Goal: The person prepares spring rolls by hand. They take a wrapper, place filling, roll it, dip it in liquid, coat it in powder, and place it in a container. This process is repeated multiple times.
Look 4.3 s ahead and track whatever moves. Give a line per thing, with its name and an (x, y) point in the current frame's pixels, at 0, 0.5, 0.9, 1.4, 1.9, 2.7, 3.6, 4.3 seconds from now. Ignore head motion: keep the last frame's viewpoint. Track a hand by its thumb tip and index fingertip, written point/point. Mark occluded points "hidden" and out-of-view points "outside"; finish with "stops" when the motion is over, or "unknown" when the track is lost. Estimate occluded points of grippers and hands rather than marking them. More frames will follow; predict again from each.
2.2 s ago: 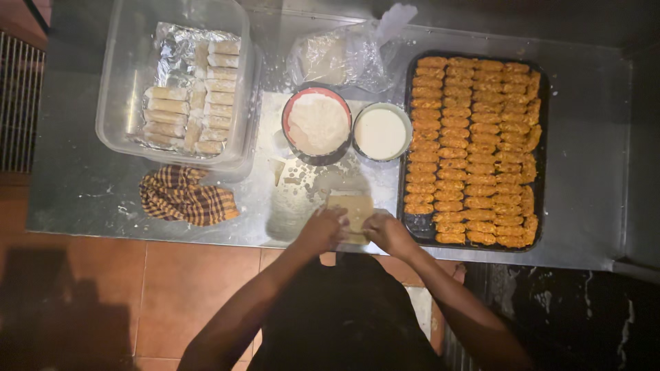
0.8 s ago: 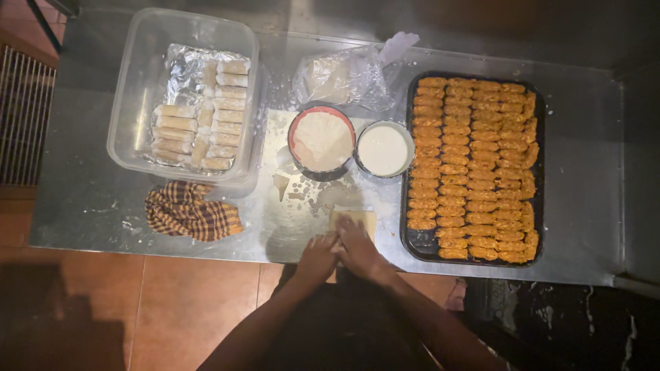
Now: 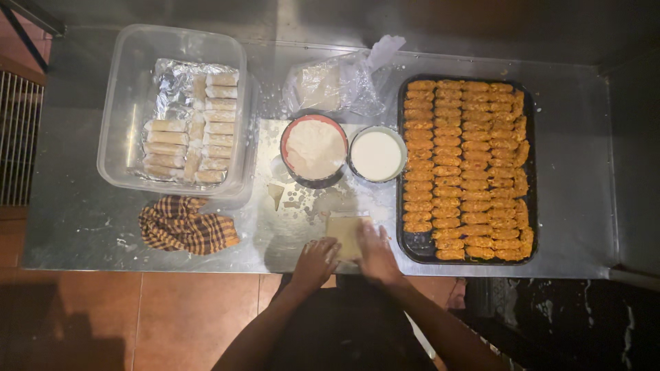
spring roll wrapper: (348, 237) (348, 241) (347, 241) (353, 234) (349, 228) (334, 223) (351, 235) (352, 234)
orange filling piece: (417, 227) (417, 227) (417, 227) (417, 227) (417, 227) (396, 218) (347, 251) (354, 249)
left hand: (337, 262)/(338, 245) (339, 262)/(337, 243) (340, 262)/(337, 242) (336, 259)/(336, 241) (335, 259)/(334, 246) (334, 248)/(334, 239) (346, 260)/(343, 237) (347, 259)/(345, 244)
right hand: (353, 258)/(359, 223) (359, 190)/(369, 164) (370, 185)/(380, 153) (327, 256)/(329, 223) (336, 257)/(341, 226) (394, 221)/(398, 213) (352, 260)/(355, 247) (359, 260)/(358, 243)

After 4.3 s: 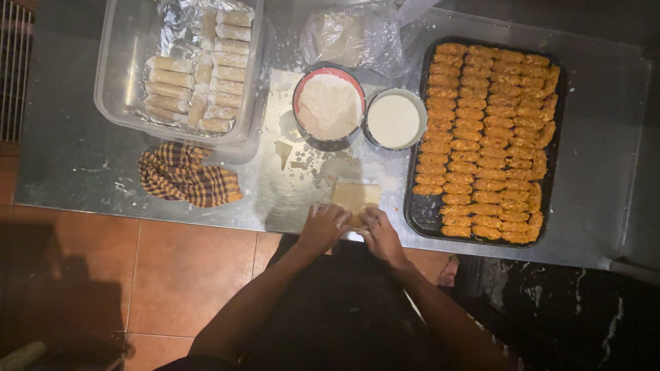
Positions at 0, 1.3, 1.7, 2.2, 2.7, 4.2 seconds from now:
spring roll wrapper: (355, 204) (357, 199) (360, 194) (361, 197) (361, 195) (413, 153)
left hand: (347, 228)/(346, 213) (346, 215)/(351, 208) (350, 211)/(355, 200) (353, 207)/(354, 195) (352, 201)/(354, 188) (307, 211)/(298, 191)
right hand: (360, 231)/(361, 213) (369, 209)/(366, 205) (362, 214)/(364, 200) (362, 211)/(365, 202) (367, 205)/(367, 191) (412, 158)/(413, 154)

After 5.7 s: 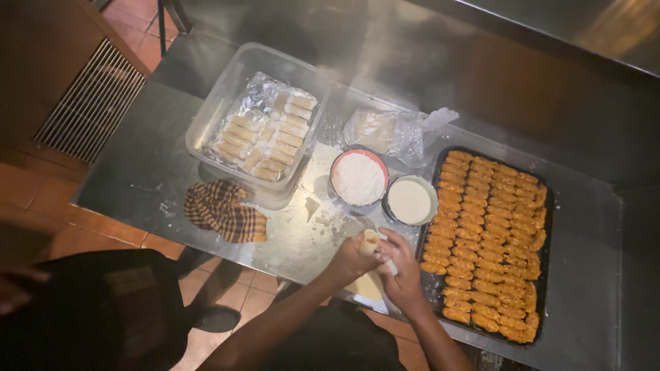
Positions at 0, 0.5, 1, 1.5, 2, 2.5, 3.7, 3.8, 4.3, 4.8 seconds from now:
spring roll wrapper: (369, 244) (361, 252) (366, 262) (363, 255) (359, 252) (358, 240) (427, 200) (429, 212) (382, 238) (366, 250)
left hand: (383, 258)/(380, 247) (381, 267)/(377, 255) (381, 284)/(389, 255) (377, 262)/(373, 252) (374, 260)/(364, 232) (353, 218)/(361, 221) (362, 238)/(360, 236) (383, 242)/(382, 233) (398, 250)/(391, 238) (387, 262)/(379, 249)
right hand: (380, 263)/(377, 240) (367, 272)/(368, 252) (383, 261)/(371, 251) (370, 265)/(373, 254) (368, 247)/(364, 236) (369, 234)/(366, 225) (429, 206)/(441, 187) (429, 221)/(445, 204) (395, 274)/(400, 249) (370, 265)/(374, 247)

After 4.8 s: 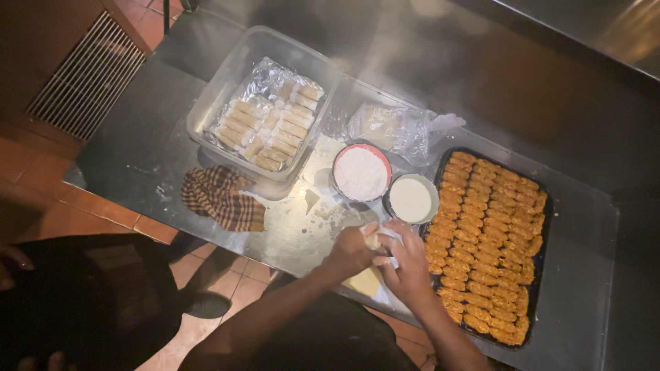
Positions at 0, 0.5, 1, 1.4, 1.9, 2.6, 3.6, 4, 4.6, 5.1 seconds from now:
spring roll wrapper: (371, 241) (374, 249) (370, 240) (368, 235) (371, 196) (370, 176) (323, 99) (250, 103) (258, 101) (258, 101)
spring roll wrapper: (363, 281) (363, 281) (363, 281) (363, 281) (363, 281) (363, 281) (363, 281) (363, 281) (363, 281) (370, 262)
left hand: (390, 254)/(383, 242) (387, 259)/(378, 243) (378, 240)/(373, 226) (378, 237)/(370, 210) (351, 231)/(327, 205) (287, 233)/(285, 229) (276, 227)/(272, 226) (254, 237)/(251, 234) (272, 242)/(267, 237) (362, 286)/(362, 277)
right hand: (375, 255)/(380, 238) (385, 249)/(383, 241) (378, 240)/(382, 243) (388, 225)/(380, 216) (375, 208)/(377, 197) (367, 175)/(368, 163) (318, 95)/(317, 83) (245, 102)/(243, 89) (269, 99)/(267, 85) (362, 296)/(360, 282)

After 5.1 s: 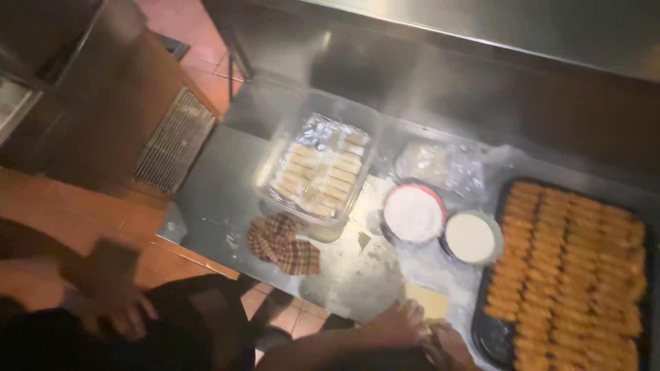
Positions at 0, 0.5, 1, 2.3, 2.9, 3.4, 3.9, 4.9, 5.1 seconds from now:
spring roll wrapper: (426, 306) (418, 303) (415, 302) (413, 302) (411, 301) (407, 305) (414, 305) stops
orange filling piece: (501, 313) (501, 313) (501, 313) (501, 313) (501, 313) (501, 313) (491, 312) (431, 316) (418, 316)
left hand: (417, 337)/(417, 326) (411, 318)/(413, 307) (419, 324)/(415, 316) (404, 323)/(401, 297) (400, 322)/(400, 297) (404, 324)/(406, 305) (402, 322)/(405, 301) (407, 323)/(409, 308) (406, 320)/(412, 309)
right hand: (419, 347)/(417, 330) (439, 335)/(440, 334) (437, 323)/(437, 321) (421, 312)/(433, 282) (409, 320)/(428, 286) (476, 325)/(481, 303) (494, 324)/(496, 313) (423, 334)/(422, 313) (426, 329)/(424, 315)

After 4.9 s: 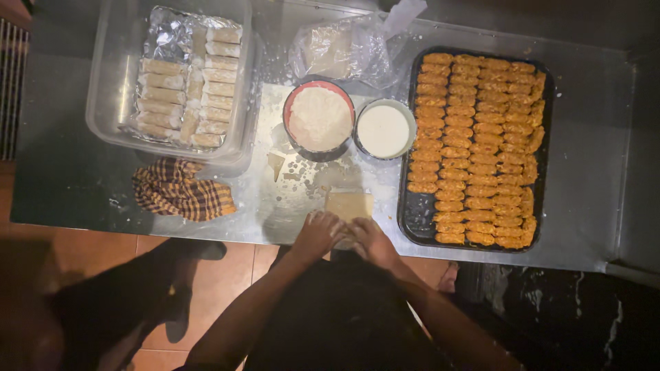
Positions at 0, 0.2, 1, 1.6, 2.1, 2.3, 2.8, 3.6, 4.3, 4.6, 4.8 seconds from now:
spring roll wrapper: (349, 211) (351, 212) (352, 206) (354, 199) (353, 198) (353, 198) (353, 195) (370, 192) (397, 127) (405, 126) (400, 178)
left hand: (342, 236)/(341, 222) (339, 234)/(343, 223) (338, 227)/(345, 208) (345, 219)/(348, 206) (339, 210)/(344, 199) (342, 206)/(347, 197) (343, 198)/(344, 189) (363, 206)/(359, 192) (330, 238)/(325, 214) (335, 235)/(331, 212) (375, 215)/(370, 189)
right hand: (356, 243)/(352, 225) (359, 238)/(355, 226) (360, 216)/(359, 212) (357, 214)/(349, 204) (357, 209)/(358, 199) (355, 214)/(360, 201) (358, 206)/(358, 190) (377, 205)/(368, 193) (394, 134)/(402, 130) (409, 130)/(418, 133) (415, 164)/(401, 172)

